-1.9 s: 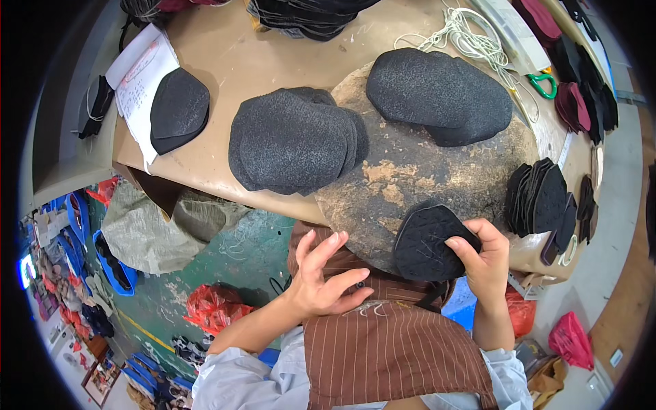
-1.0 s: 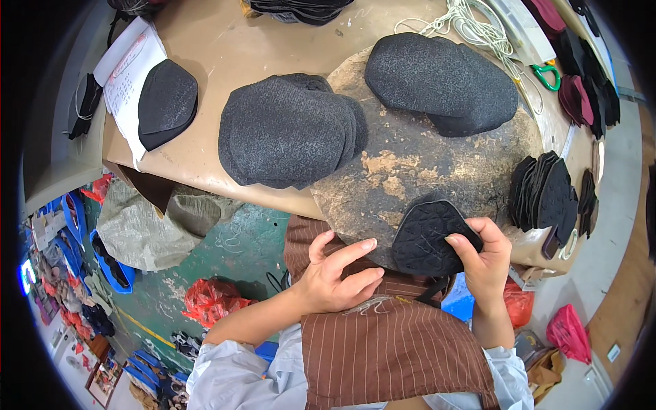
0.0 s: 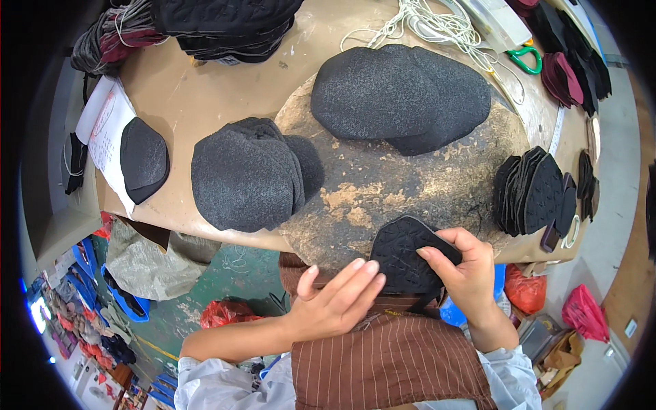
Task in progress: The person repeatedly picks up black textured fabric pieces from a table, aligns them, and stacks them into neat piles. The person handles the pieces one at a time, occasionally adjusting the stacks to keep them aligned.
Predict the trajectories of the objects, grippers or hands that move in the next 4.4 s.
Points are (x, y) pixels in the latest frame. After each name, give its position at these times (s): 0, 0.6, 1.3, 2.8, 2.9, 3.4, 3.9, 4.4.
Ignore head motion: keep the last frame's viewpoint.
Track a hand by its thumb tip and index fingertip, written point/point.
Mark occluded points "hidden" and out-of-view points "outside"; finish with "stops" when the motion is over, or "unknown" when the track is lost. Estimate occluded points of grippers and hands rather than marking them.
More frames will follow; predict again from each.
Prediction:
black quilted fabric piece: (411, 255) (408, 262) (413, 243) (546, 113) (543, 108) (502, 99) stops
black quilted fabric piece: (543, 192) (543, 192) (543, 192) (543, 192) (543, 192) (542, 193) (541, 191) (430, 256)
stack of smooth dark grey fabric pieces: hidden hidden hidden (390, 232) (393, 229) (393, 230) (402, 223) (397, 213)
left hand: (362, 298)/(377, 279) (383, 291)/(400, 253) (274, 275)/(261, 252) (389, 237)/(386, 200) (392, 235)/(389, 204) (374, 241)/(364, 195) (373, 243)/(349, 197) (358, 288)/(350, 278)
right hand: (421, 252)/(429, 242) (437, 260)/(445, 260) (449, 248)/(462, 253) (571, 131)/(568, 111) (570, 127)/(565, 108) (534, 204)/(555, 159) (543, 198)/(568, 173) (446, 252)/(448, 236)

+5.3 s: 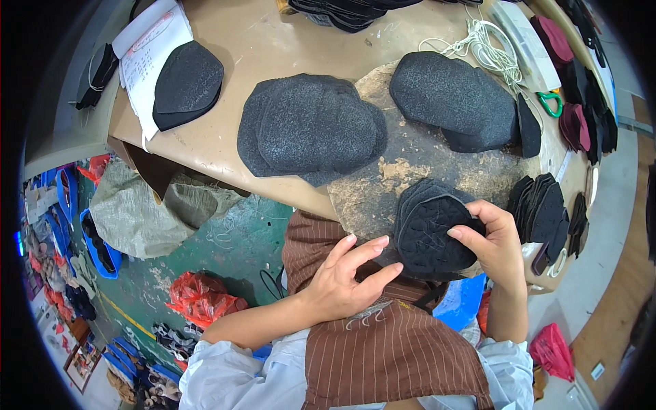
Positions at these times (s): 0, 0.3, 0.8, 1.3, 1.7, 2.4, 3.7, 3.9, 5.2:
black quilted fabric piece: (438, 235) (439, 232) (440, 229) (438, 232) (441, 226) (528, 130) stops
black quilted fabric piece: (548, 211) (548, 211) (548, 211) (548, 211) (548, 211) (532, 215) (448, 227) (448, 227) (449, 221)
left hand: (377, 277)/(396, 268) (380, 274)/(405, 258) (393, 282)/(410, 253) (405, 290)/(408, 234) (421, 289)/(438, 235) (398, 276)/(416, 229) (397, 283)/(405, 264) (393, 285)/(416, 256) (410, 287)/(432, 240)
right hand: (450, 231)/(454, 220) (449, 231)/(450, 220) (443, 231)/(447, 218) (458, 232)/(463, 227) (460, 224)/(476, 226) (539, 229)/(557, 205) (468, 221)/(475, 207) (466, 220)/(474, 207) (490, 229)/(479, 222)

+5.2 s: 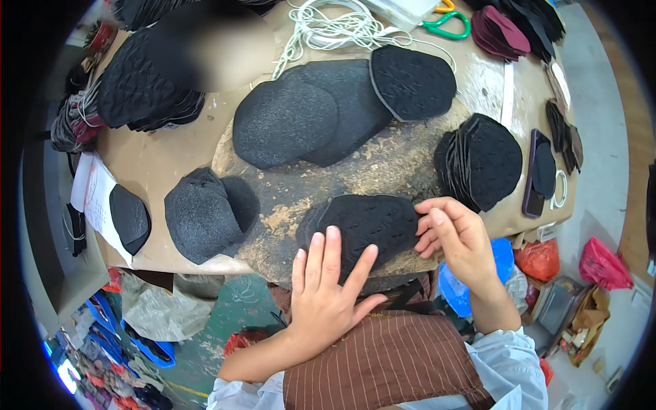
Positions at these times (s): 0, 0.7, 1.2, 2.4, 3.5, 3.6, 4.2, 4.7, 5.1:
black quilted fabric piece: (371, 230) (402, 77) (402, 77) (402, 77) (402, 77) (402, 77) hidden hidden hidden
black quilted fabric piece: (495, 161) (495, 165) (498, 170) (363, 237) (361, 246) (386, 247) (401, 85) stops
black quilted fabric piece: hidden hidden hidden (491, 159) (491, 159) (491, 159) (490, 161) (497, 157) (443, 246)
left hand: (378, 297)/(371, 249) (363, 299)/(344, 253) (344, 297)/(333, 285) (339, 293)/(350, 270) (353, 296)/(323, 265) (334, 299)/(303, 272) (338, 281)/(342, 252) (332, 294)/(332, 278) (340, 301)/(343, 288)
right hand: (431, 212)/(419, 208) (501, 167)/(509, 129) (523, 174)/(535, 157) (383, 225)/(391, 212) (405, 230)/(427, 219) (425, 247)/(448, 224) (497, 177)/(513, 141) (507, 179)/(521, 142) (463, 238)/(474, 207)

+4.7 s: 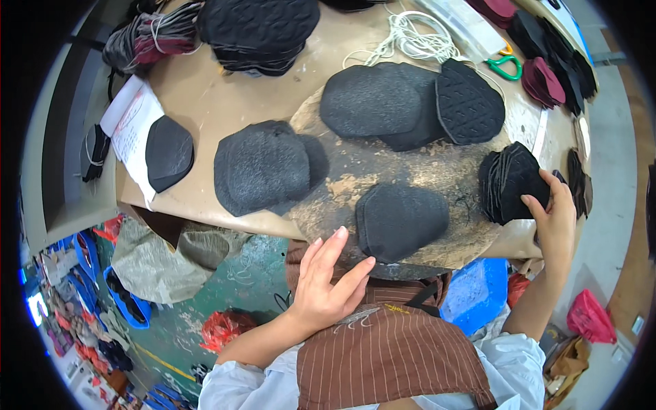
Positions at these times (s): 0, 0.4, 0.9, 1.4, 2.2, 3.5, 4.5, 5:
black quilted fabric piece: (523, 182) (482, 237) (406, 224) (405, 223) (411, 214) (453, 107) stops
black quilted fabric piece: hidden (519, 174) (519, 174) (519, 174) (519, 174) (409, 229) (408, 228) (416, 235)
left hand: (361, 277)/(369, 258) (367, 285)/(377, 270) (372, 289)/(376, 272) (376, 284)/(384, 256) (409, 283)/(414, 227) (373, 294)/(374, 271) (379, 283)/(381, 260) (388, 278)/(370, 236)
right hand: (528, 203)/(545, 174) (500, 232)/(510, 210) (426, 225)/(429, 211) (425, 223)/(428, 212) (436, 217)/(450, 215) (423, 222)/(433, 207) (419, 222)/(428, 208) (447, 226)/(467, 216)

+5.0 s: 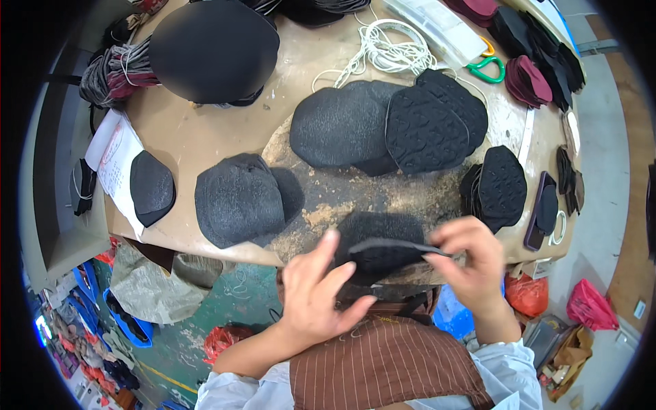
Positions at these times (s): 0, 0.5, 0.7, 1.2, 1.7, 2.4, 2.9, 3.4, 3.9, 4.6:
black quilted fabric piece: (398, 256) (424, 136) (424, 136) (424, 136) (424, 136) (424, 136) (424, 136) (424, 136) hidden hidden
black quilted fabric piece: (503, 183) (501, 181) (502, 181) (408, 249) (390, 243) (390, 243) (389, 243) (388, 243) (431, 136) (428, 136)
black quilted fabric piece: hidden hidden hidden (504, 189) (504, 189) (504, 189) (504, 189) (504, 189) (512, 196) (525, 208)
left hand: (373, 297)/(352, 261) (364, 297)/(370, 254) (365, 298)/(370, 255) (363, 310)/(365, 288) (360, 303)/(361, 289) (368, 304)/(371, 275) (366, 303)/(367, 275) (389, 298)/(365, 268) (368, 296)/(364, 261) (358, 309)/(357, 284)
right hand: (429, 246)/(448, 236) (509, 193)/(523, 162) (506, 196)/(528, 168) (425, 246)/(430, 226) (409, 240)/(415, 225) (408, 242)/(415, 230) (403, 242)/(409, 227) (417, 237)/(427, 235) (489, 145)/(505, 116) (527, 217)/(543, 211)

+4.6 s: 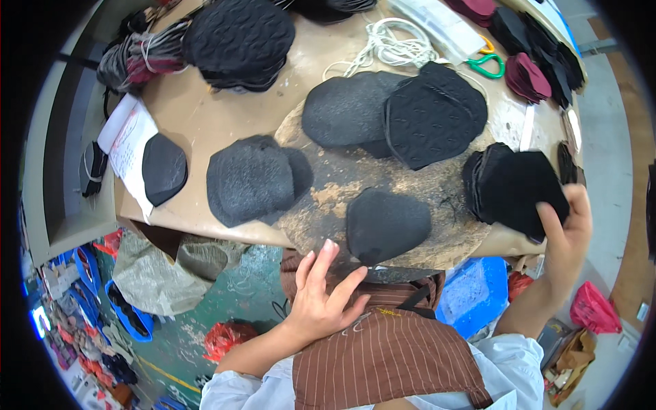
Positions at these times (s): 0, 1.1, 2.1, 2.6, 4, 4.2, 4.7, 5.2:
black quilted fabric piece: (523, 192) (393, 229) (390, 236) (442, 127) (437, 117) stops
black quilted fabric piece: hidden (494, 179) (494, 179) (494, 179) (495, 179) (495, 179) (395, 227) (391, 226)
left hand: (361, 297)/(360, 270) (366, 290)/(369, 260) (387, 295)/(360, 262) (370, 284)/(363, 243) (375, 261)/(386, 240) (365, 272)/(379, 253) (370, 292)/(367, 273) (368, 289)/(366, 271)
right hand: (526, 201)/(541, 195) (408, 227)/(409, 212) (417, 230)/(427, 226) (483, 139)/(502, 109) (504, 198)/(521, 171) (503, 197)/(525, 180) (414, 219)/(415, 202) (411, 218)/(414, 205)

